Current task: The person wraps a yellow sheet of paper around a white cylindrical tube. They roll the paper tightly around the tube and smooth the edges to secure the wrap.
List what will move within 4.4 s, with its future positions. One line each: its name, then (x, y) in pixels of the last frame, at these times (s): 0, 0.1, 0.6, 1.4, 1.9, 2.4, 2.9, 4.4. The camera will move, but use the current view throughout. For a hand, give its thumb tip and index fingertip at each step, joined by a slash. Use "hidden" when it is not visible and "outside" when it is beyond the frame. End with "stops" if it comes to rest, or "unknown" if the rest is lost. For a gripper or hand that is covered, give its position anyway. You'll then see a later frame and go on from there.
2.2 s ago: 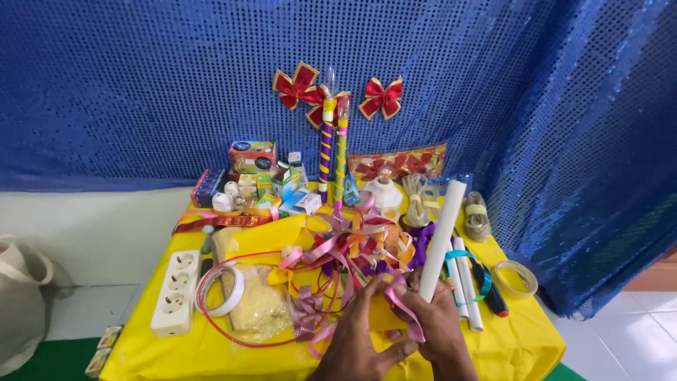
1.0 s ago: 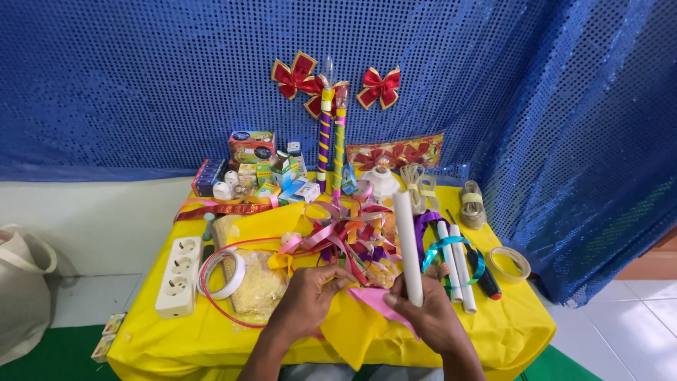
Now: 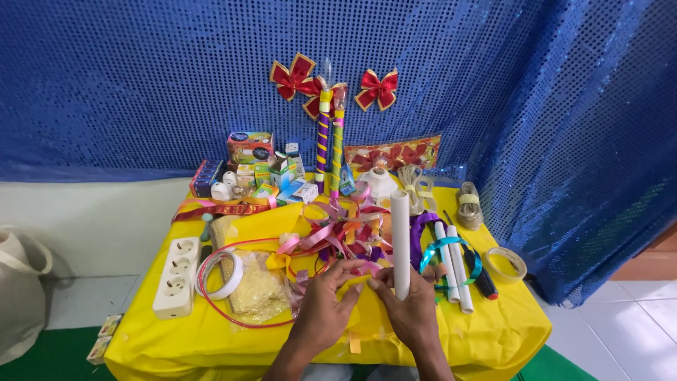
white cylindrical tube: (401, 244) (410, 246) (404, 249) (460, 238) (457, 242) (448, 252) (442, 247) (424, 206)
yellow paper sheet: (365, 307) (366, 309) (356, 318) (376, 286) (364, 293) (356, 307) (355, 307) (316, 277)
wide pink satin ribbon: (372, 271) (373, 272) (379, 294) (405, 277) (400, 295) (395, 297) (390, 303) (394, 244)
left hand: (366, 287)/(369, 266) (362, 288)/(367, 265) (347, 289)/(358, 268) (340, 252)/(333, 228) (365, 309)/(344, 286) (355, 293)/(351, 287) (354, 289)/(354, 285) (307, 263)/(308, 244)
right hand: (370, 280)/(383, 286) (379, 280)/(393, 290) (378, 286)/(393, 294) (410, 270)/(423, 276) (407, 272)/(419, 279) (411, 274)/(410, 281) (392, 280)/(406, 285) (404, 237)/(410, 250)

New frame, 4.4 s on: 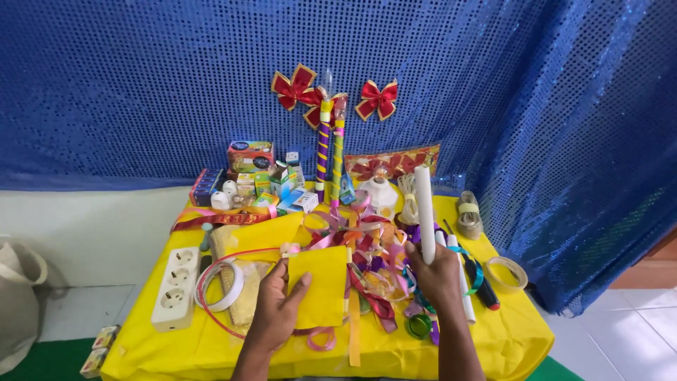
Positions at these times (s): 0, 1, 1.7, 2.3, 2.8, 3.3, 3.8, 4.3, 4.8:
white cylindrical tube: (425, 215) (429, 220) (424, 249) (425, 260) (435, 259) (420, 269) (401, 276) (401, 277) (421, 283)
yellow paper sheet: (318, 287) (318, 296) (348, 311) (373, 304) (374, 325) (347, 295) (337, 301) (332, 302) (351, 301)
wide pink satin ribbon: (399, 254) (407, 271) stops
left hand: (310, 272)/(309, 253) (314, 283)/(299, 247) (317, 276)/(322, 257) (314, 295)/(330, 280) (341, 330)/(336, 345) (289, 286)/(331, 261) (297, 291)/(297, 282) (295, 291)/(312, 268) (328, 311)/(328, 303)
right hand: (406, 246)/(412, 259) (419, 256)/(431, 242) (386, 297)/(388, 274) (391, 307)/(405, 309) (393, 306)/(393, 287) (389, 316)/(386, 300) (377, 319)/(377, 308) (379, 318)/(379, 310) (386, 319)/(392, 312)

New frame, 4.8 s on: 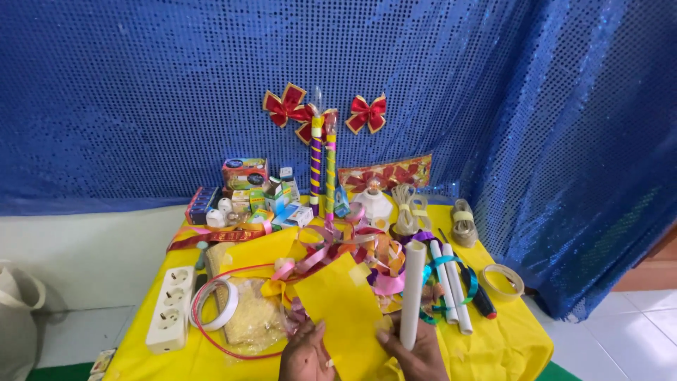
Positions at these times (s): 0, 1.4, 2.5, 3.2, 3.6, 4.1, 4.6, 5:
white cylindrical tube: (413, 294) (385, 278) (315, 319) (313, 312) (317, 310) (317, 315) (319, 310) (318, 308)
yellow paper sheet: (344, 315) (344, 339) (314, 334) (302, 322) (303, 321) (311, 329) (313, 327) (312, 321)
left hand: (321, 326)/(321, 318) (298, 333)/(343, 300) (307, 317)/(294, 299) (276, 308)/(246, 289) (278, 303)/(245, 286) (253, 309)/(263, 324) (249, 310)/(264, 325) (263, 302)/(256, 291)
right hand: (379, 332)/(385, 325) (359, 321)/(368, 311) (386, 322)/(352, 326) (369, 330)/(364, 320) (374, 328)/(366, 315) (381, 326)/(366, 318) (382, 321)/(371, 314) (382, 319)/(369, 312)

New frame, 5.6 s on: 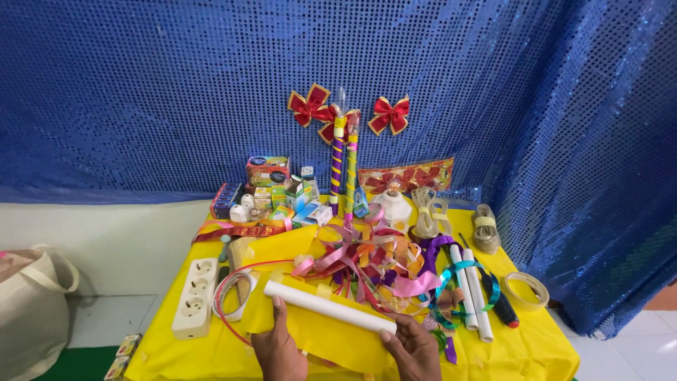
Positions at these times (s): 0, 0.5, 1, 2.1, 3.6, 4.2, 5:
white cylindrical tube: (330, 308) (331, 313) (342, 302) (339, 313) (331, 317) (340, 312) (318, 316)
yellow paper sheet: (323, 323) (325, 327) (337, 315) (333, 326) (317, 331) (329, 328) (312, 319)
left hand: (276, 296)/(267, 290) (278, 299)/(256, 295) (295, 297)/(305, 287) (274, 315)/(280, 285) (271, 312)/(302, 295) (314, 337)/(314, 297) (298, 313)/(296, 291)
right hand: (382, 331)/(385, 316) (385, 332)/(388, 324) (396, 323)/(395, 317) (399, 326)/(396, 320) (378, 340)/(373, 329) (390, 331)/(381, 320) (396, 331)/(375, 319)

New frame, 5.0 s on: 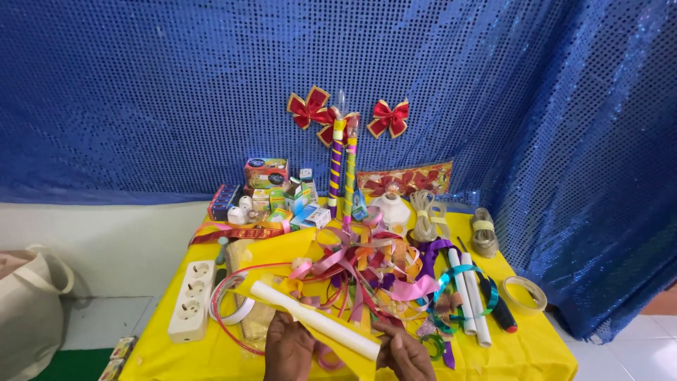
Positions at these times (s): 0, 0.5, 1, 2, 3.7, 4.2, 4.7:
yellow paper sheet: (310, 323) (310, 325) (303, 321) (303, 312) (302, 309) (304, 312) (316, 307)
left hand: (296, 317)/(294, 294) (304, 315)/(319, 298) (284, 307)/(306, 292) (283, 296)/(303, 284) (285, 303)/(304, 300) (286, 303)/(310, 307) (306, 301)/(326, 293)
right hand: (394, 335)/(373, 323) (352, 363)/(344, 349) (352, 370)/(347, 341) (351, 368)/(341, 357) unknown

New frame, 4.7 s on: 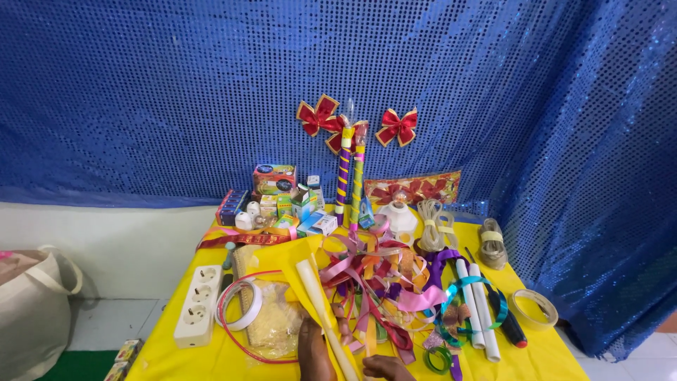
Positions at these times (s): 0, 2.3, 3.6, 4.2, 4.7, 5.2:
white cylindrical tube: (327, 320) (331, 322) (312, 315) (313, 320) (312, 326) (338, 306)
yellow paper sheet: (322, 314) (333, 318) (311, 306) (310, 313) (309, 318) (329, 296)
left hand: (313, 308)/(333, 300) (324, 316)/(320, 303) (306, 296)/(299, 288) (297, 305)/(297, 297) (288, 310)/(298, 308) (338, 340)/(292, 321)
right hand: (364, 374)/(362, 360) outside/(356, 368) (367, 374)/(368, 380) (362, 372)/(367, 368) (365, 371)/(370, 361) (382, 342)/(386, 336)

